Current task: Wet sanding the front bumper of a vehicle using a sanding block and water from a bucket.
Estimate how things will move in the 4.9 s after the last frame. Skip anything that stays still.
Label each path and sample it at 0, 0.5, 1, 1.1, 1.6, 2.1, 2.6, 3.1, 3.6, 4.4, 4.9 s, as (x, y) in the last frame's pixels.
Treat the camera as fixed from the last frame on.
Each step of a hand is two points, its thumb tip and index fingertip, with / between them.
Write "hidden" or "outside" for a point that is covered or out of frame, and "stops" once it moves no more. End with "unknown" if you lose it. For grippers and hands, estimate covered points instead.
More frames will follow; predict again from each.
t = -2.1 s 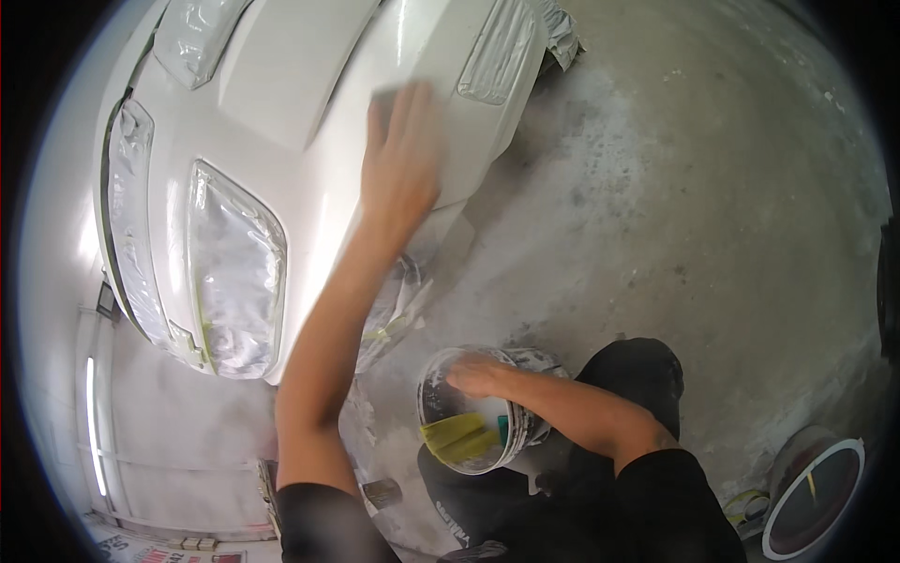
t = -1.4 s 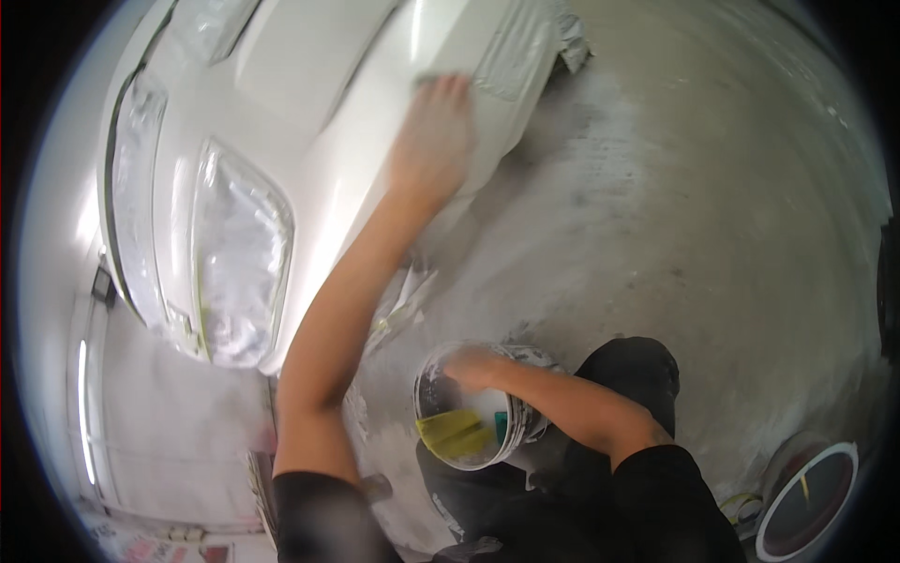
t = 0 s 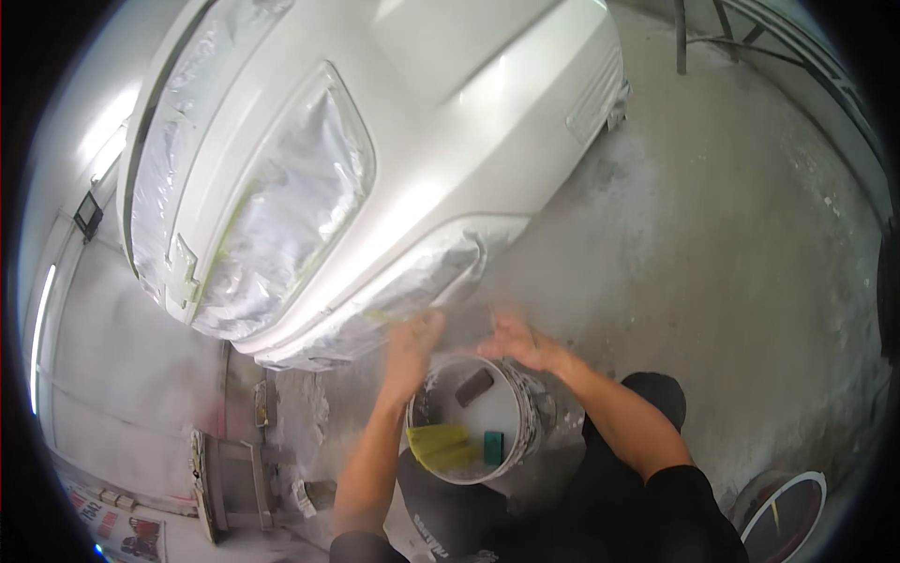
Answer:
sanding block wrapped in grey sandpaper: (457, 327) (515, 241) (511, 103) (481, 127) (535, 58) (549, 48) (475, 129) (498, 127) (559, 68) (592, 70) (575, 67)
left hand: (442, 317)/(451, 312) (404, 283)/(400, 263) (380, 280)/(391, 253) (376, 285)/(388, 257) (380, 285)/(396, 258) (381, 281)/(397, 254) (377, 285)/(392, 257) (374, 280)/(391, 255) (368, 281)/(385, 254) (366, 281)/(386, 253) (378, 275)/(399, 247)
right hand: (482, 348)/(460, 318) (537, 242)/(518, 218) (480, 149)/(487, 105) (477, 163)/(479, 121) (514, 99)/(511, 75) (509, 84)/(509, 63) (476, 136)/(478, 106) (485, 145)/(497, 116) (516, 96)/(538, 69) (516, 104)/(550, 79) (540, 88)/(570, 66)

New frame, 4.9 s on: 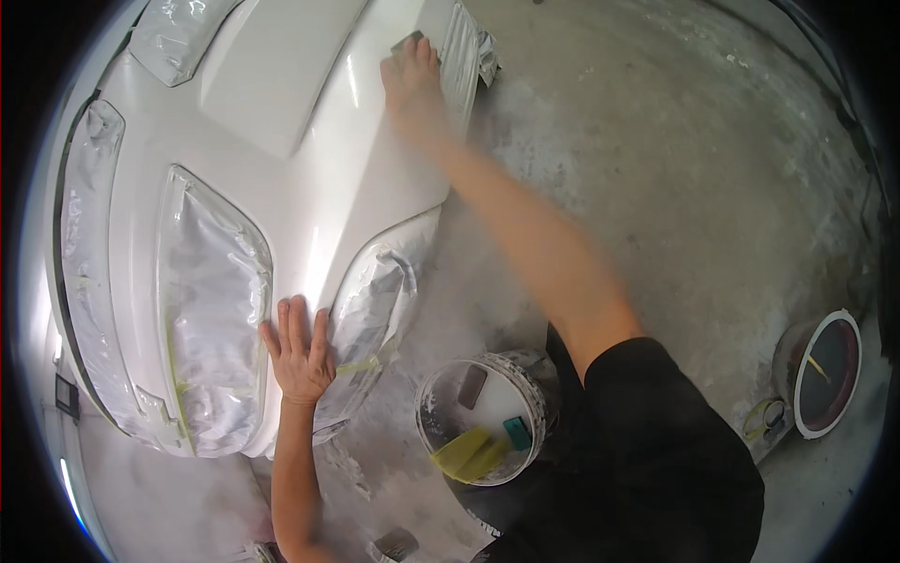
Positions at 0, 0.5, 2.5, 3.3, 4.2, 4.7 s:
sanding block wrapped in grey sandpaper: (412, 48) (398, 95) (440, 121) (452, 128) (405, 64) (410, 80)
left hand: (324, 337)/(327, 304) (314, 354)/(316, 321) (319, 341)/(322, 308) (315, 347)/(318, 314) (323, 339)/(326, 306) (327, 337)/(328, 303)
right hand: (387, 86)/(408, 50) (360, 143)/(380, 98) (433, 150)/(432, 128) (419, 156)/(434, 131) (379, 133)/(382, 100) (400, 105)/(407, 73)

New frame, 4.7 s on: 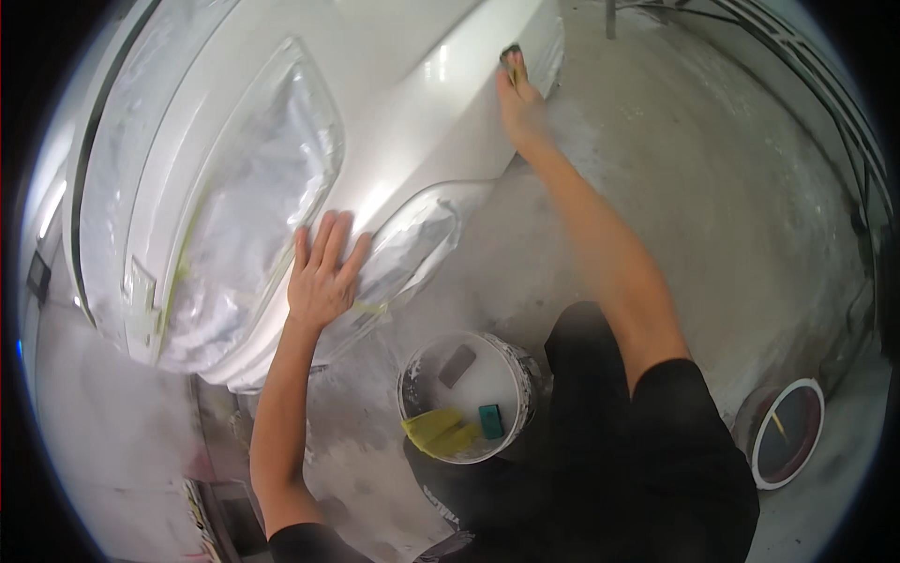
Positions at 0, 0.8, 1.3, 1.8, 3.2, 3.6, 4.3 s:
sanding block wrapped in grey sandpaper: (512, 62) (487, 374) (490, 378) (486, 380) (486, 378) (501, 372) (492, 380)
white plastic bucket: (465, 397) (472, 388) (467, 394) (469, 393) (463, 395) (480, 384) (471, 391)
yellow cloth: (439, 432) (439, 432) (439, 432) (448, 441) (340, 412) (229, 365) (231, 373)
left hand: (349, 267)/(364, 232) (470, 400)/(465, 398) (492, 395)/(489, 387) (456, 428)/(456, 421) (333, 400)/(323, 393) (233, 350)/(223, 358) (242, 355)/(224, 366)
right hand: (499, 79)/(509, 55) (500, 382)/(493, 367) (502, 381)/(491, 370) (505, 383)/(490, 370) (490, 371)/(489, 364) (510, 364)/(508, 357) (506, 377)/(497, 370)

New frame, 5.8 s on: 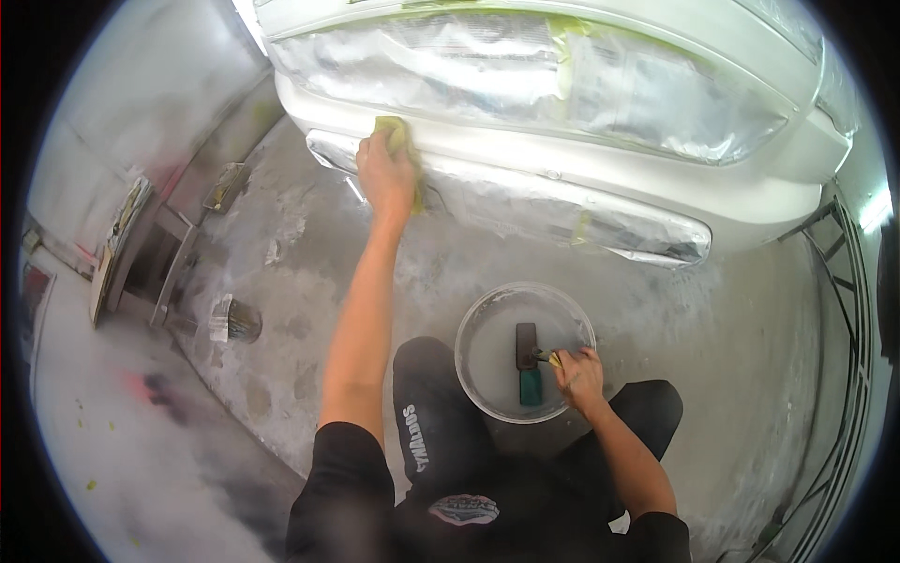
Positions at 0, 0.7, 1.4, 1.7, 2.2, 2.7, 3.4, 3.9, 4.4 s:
sanding block wrapped in grey sandpaper: (550, 359) (549, 358) (548, 357) (548, 355) (570, 374) (549, 361) (534, 354) (531, 341) (528, 339)
white plastic bucket: (525, 352) (523, 350) (524, 351) (525, 349) (549, 359) (525, 348) stops
yellow cloth: (394, 144) (588, 156) (624, 183) (523, 219) hidden hidden hidden hidden hidden
left hand: (405, 150)/(393, 133) (578, 181)/(595, 157) (598, 203)/(635, 199) (510, 244)/(535, 226) (538, 362)/(544, 343) (514, 371)/(516, 364) (518, 369)/(521, 352) (517, 346)/(516, 337) (515, 335)/(512, 326)
right hand: (561, 367)/(562, 359) (554, 369)/(557, 361) (554, 367)/(557, 361) (557, 367)/(560, 364) (582, 377)/(584, 379) (555, 369)/(561, 369) (539, 359)/(539, 359) (542, 346)/(543, 344) (539, 347)/(539, 343)

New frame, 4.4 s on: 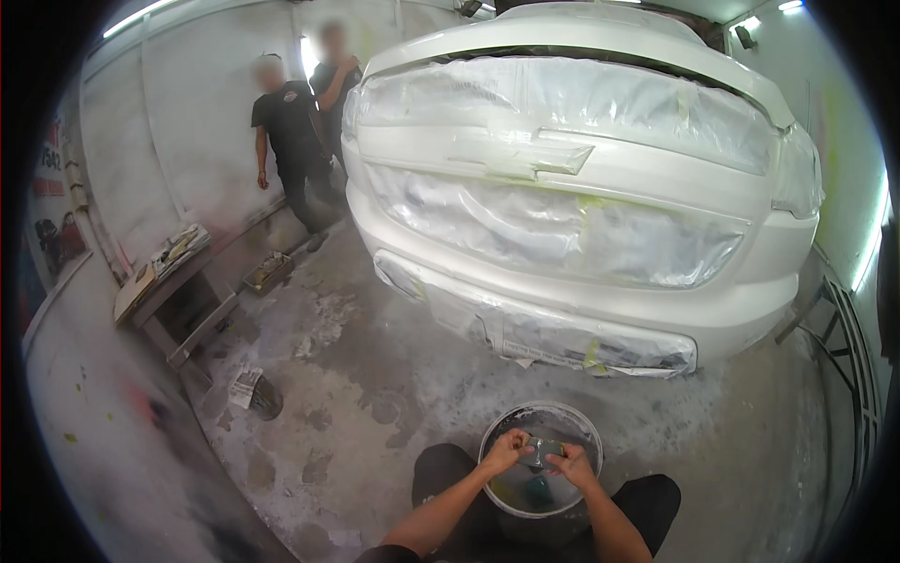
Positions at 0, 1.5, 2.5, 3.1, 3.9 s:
sanding block wrapped in grey sandpaper: (543, 452) (537, 472) hidden (710, 395) (731, 305)
white plastic bucket: (540, 459) (540, 459) (529, 458) (523, 461) (522, 462)
left hand: (532, 447)/(529, 440) (543, 467)/(544, 461) (492, 429)/(492, 432) (494, 429)/(490, 424) (494, 429)/(492, 423)
right hand: (552, 458)/(552, 456) (550, 482)/(547, 474) (552, 490)/(548, 486) (710, 395)/(708, 384) (714, 303)/(729, 290)

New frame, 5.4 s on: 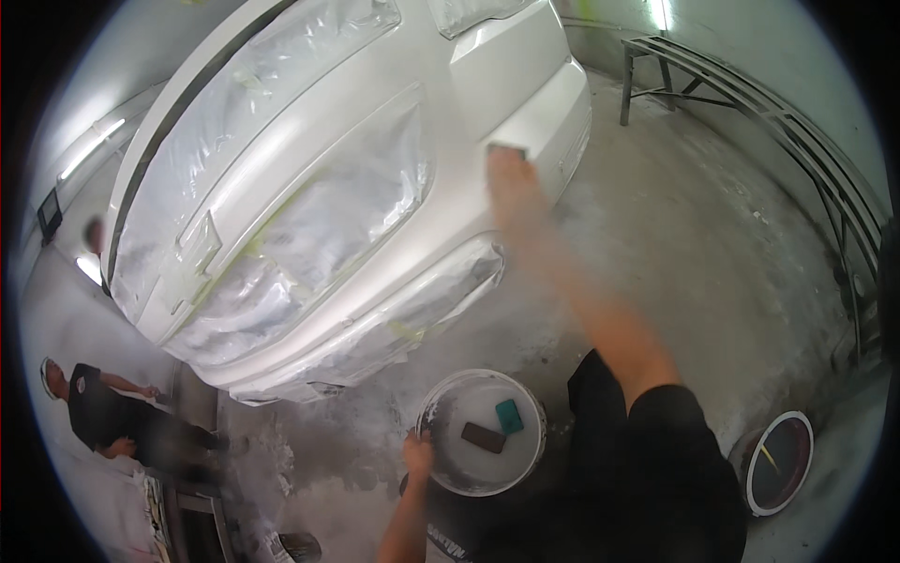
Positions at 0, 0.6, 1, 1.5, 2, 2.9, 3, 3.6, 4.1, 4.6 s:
sanding block wrapped in grey sandpaper: (506, 158) (497, 64) (499, 72) (471, 354) hidden hidden hidden hidden hidden hidden
white plastic bucket: (481, 432) (483, 428) (483, 430) (484, 427) (481, 427) (509, 407) stops
left hand: (428, 430)/(421, 429) (431, 428)/(426, 425) (432, 431)/(426, 427) (431, 428)/(425, 425) (430, 426)/(425, 422) (457, 409)/(453, 406) (459, 406)/(455, 402) (453, 416)/(449, 409) stops
right hand: (493, 181)/(498, 159) (474, 88)/(492, 58) (494, 82)/(503, 61) (486, 339)/(477, 336) (525, 416)/(526, 411) (549, 402)/(550, 395) (554, 401)/(555, 394) (554, 430)/(555, 427) stops

